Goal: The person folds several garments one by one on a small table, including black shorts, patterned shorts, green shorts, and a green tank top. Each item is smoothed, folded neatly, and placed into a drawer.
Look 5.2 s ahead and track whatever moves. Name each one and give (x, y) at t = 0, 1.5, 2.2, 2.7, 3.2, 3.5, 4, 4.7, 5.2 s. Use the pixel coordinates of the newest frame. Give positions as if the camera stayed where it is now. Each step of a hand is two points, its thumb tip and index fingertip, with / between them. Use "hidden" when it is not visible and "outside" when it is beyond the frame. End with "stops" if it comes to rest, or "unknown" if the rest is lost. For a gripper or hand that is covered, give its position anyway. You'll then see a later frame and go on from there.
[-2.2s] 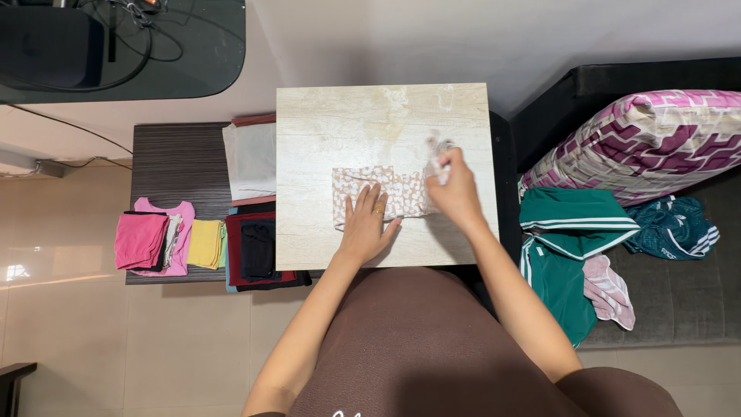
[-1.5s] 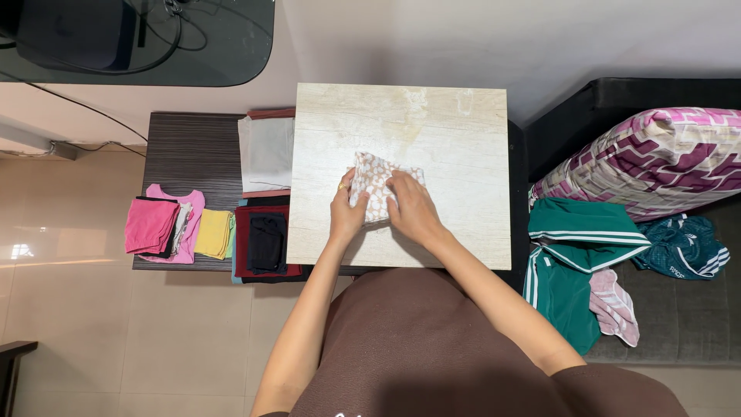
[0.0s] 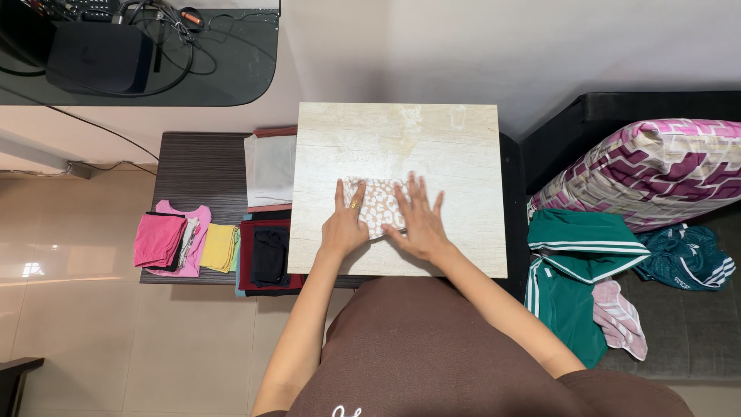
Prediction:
beige and white patterned shorts: (380, 206) (334, 187) (327, 228) (283, 311) (171, 360) (133, 361) (126, 305) (148, 245) (176, 241)
hot pink and black folded garments: (159, 241) (159, 241) (159, 241) (159, 241) (159, 241) (159, 241) (159, 241) (159, 241) (175, 219)
left hand: (357, 226)/(363, 182) (354, 227)/(349, 210) (303, 243)/(299, 235) (265, 331)/(254, 315) (121, 400)/(148, 363) (137, 372)/(124, 351) (124, 313)/(135, 302) (150, 261)/(164, 264) (191, 242)/(183, 254)
right hand: (382, 226)/(396, 183) (351, 189)/(351, 174) (353, 224)/(343, 205) (310, 313)/(282, 267) (181, 352)/(178, 328) (145, 338)/(149, 332) (133, 301)/(138, 291) (161, 253)/(177, 235) (192, 252)/(205, 237)

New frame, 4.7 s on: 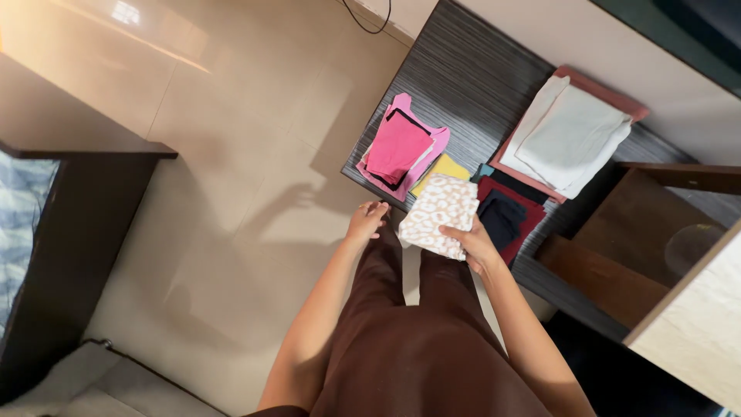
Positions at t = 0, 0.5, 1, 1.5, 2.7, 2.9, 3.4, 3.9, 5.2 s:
beige and white patterned shorts: (440, 215) (434, 204) (433, 199) (437, 197) (399, 155) (399, 155) (403, 154) (397, 159) (397, 159)
hot pink and black folded garments: (396, 148) (398, 152) (410, 143) (399, 146) (432, 152) stops
left hand: (385, 205)/(380, 205) (388, 178)/(361, 178) (402, 177)/(390, 166) (385, 170)/(365, 162) (368, 183)/(365, 180) (368, 181)/(365, 178) (369, 175)/(388, 151) (357, 185)/(361, 153) (599, 369)/(621, 350)
right hand: (441, 229)/(449, 207) (434, 223)/(444, 207) (432, 218)/(441, 203) (436, 216)/(446, 202) (402, 175)/(404, 165) (401, 176)/(404, 167) (399, 182)/(411, 177) (420, 212)/(427, 207) (647, 381)/(675, 378)

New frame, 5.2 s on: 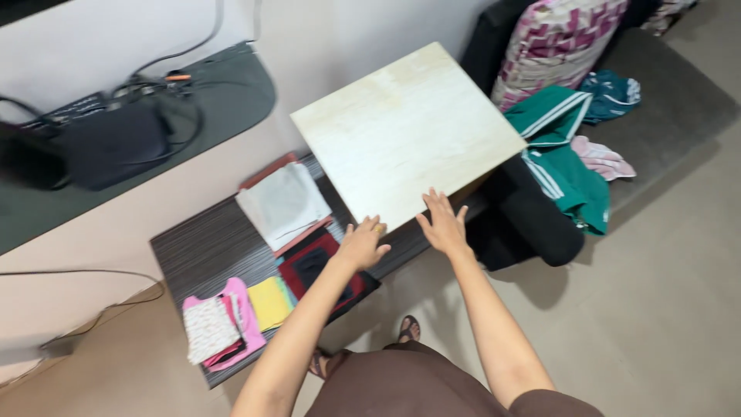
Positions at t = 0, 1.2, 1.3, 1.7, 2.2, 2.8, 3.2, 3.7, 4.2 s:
green track pants with white stripes: (558, 151) (558, 151) (558, 151) (558, 151) (575, 140) (595, 122) (628, 99) (624, 122) (587, 166)
left hand: (387, 249)/(383, 225) (444, 165)/(444, 146) (453, 163)/(453, 144) (501, 164)/(502, 155) (524, 179)/(520, 174) (524, 186)/(515, 171) (541, 158)/(535, 155) (508, 178)/(503, 174) (471, 208)/(467, 198)
right hand: (418, 216)/(426, 195) (477, 178)/(487, 162) (483, 176)/(495, 161) (515, 216)/(522, 214) (534, 207)/(535, 207) (545, 171)/(537, 169) (574, 129)/(555, 124) (570, 138)/(546, 121) (524, 186)/(512, 140)

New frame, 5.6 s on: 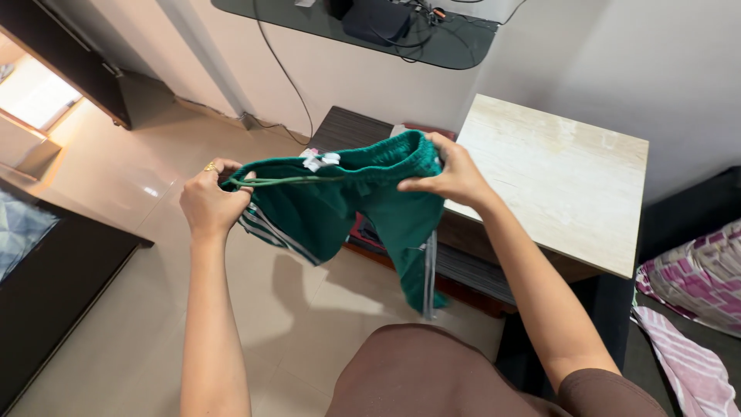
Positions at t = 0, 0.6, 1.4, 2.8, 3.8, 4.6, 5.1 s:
green track pants with white stripes: (353, 203) (403, 222) (405, 192) (347, 208) (375, 182) (339, 166) (429, 186)
left hand: (249, 176)/(238, 171) (361, 232)/(341, 195) (328, 194)/(303, 173) (319, 104)/(294, 98) (378, 111)/(342, 69) (240, 49)/(204, 26) (316, 71)/(306, 58)
right hand: (403, 185)/(408, 147) (384, 155)/(404, 143) (433, 117)/(452, 104) (321, 189)/(329, 126) (417, 242)/(403, 215) (446, 248)/(457, 251) (595, 256)/(612, 234)

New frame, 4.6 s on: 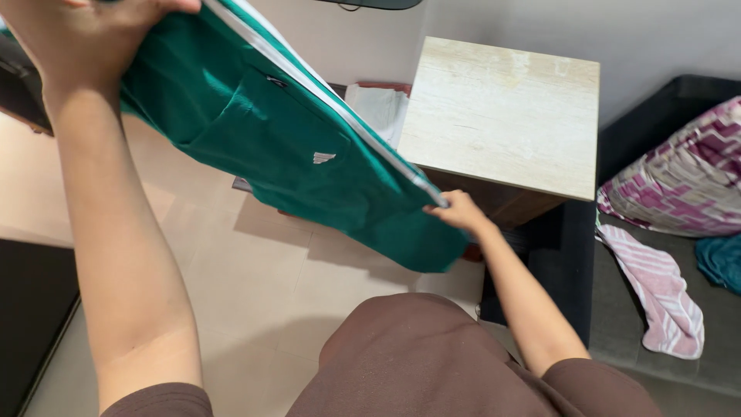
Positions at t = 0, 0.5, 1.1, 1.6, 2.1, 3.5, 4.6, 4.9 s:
green track pants with white stripes: (301, 145) (400, 154) (526, 12) (467, 110) (472, 99) (473, 126) (491, 150) (527, 131)
left hand: (157, 28)/(106, 5) (256, 43)/(242, 29) (338, 10)/outside (364, 139)/(369, 121) (391, 137)/(386, 123) (463, 150)/(470, 126) (538, 178)/(543, 154) (549, 168)/(549, 149)
right hand: (427, 211)/(438, 212) (570, 195)/(584, 171) outside (579, 170)/(584, 168) (563, 160)/(573, 137) (517, 164)/(539, 148) (649, 199)/(641, 198) (702, 170)/(720, 162)

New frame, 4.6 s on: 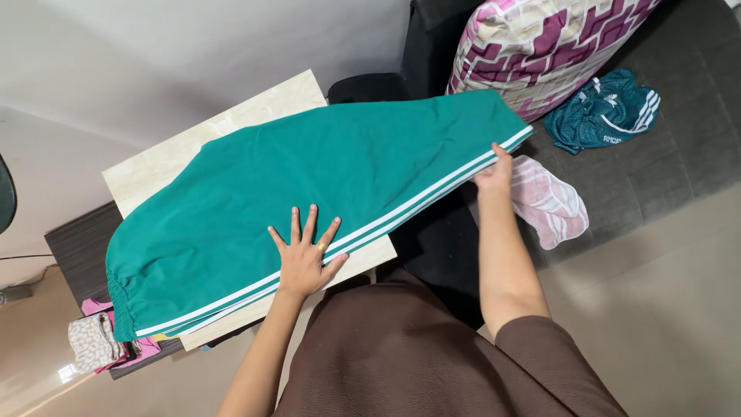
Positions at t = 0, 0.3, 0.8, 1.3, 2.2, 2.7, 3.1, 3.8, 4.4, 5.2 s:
green track pants with white stripes: (313, 197) (315, 190) (260, 211) (255, 212) (252, 210) (249, 209) (241, 214) (252, 220) (247, 217) (240, 221)
left hand: (348, 255)/(339, 220) (347, 249)/(338, 217) (271, 184)/(301, 193) (274, 201)/(253, 187) (274, 227)/(270, 224) (267, 230)/(262, 232) (260, 241)/(254, 244) (241, 243)/(232, 253) (238, 234)/(228, 235) (237, 244)/(206, 219)
right hand: (493, 144)/(489, 140) (515, 114)/(528, 94) (346, 223)/(317, 219) (412, 198)/(390, 169) (311, 132)/(322, 129) (332, 122)/(373, 123) (326, 116)/(357, 120) (334, 151)/(354, 126) (319, 141)/(327, 137) (281, 221)/(275, 184)

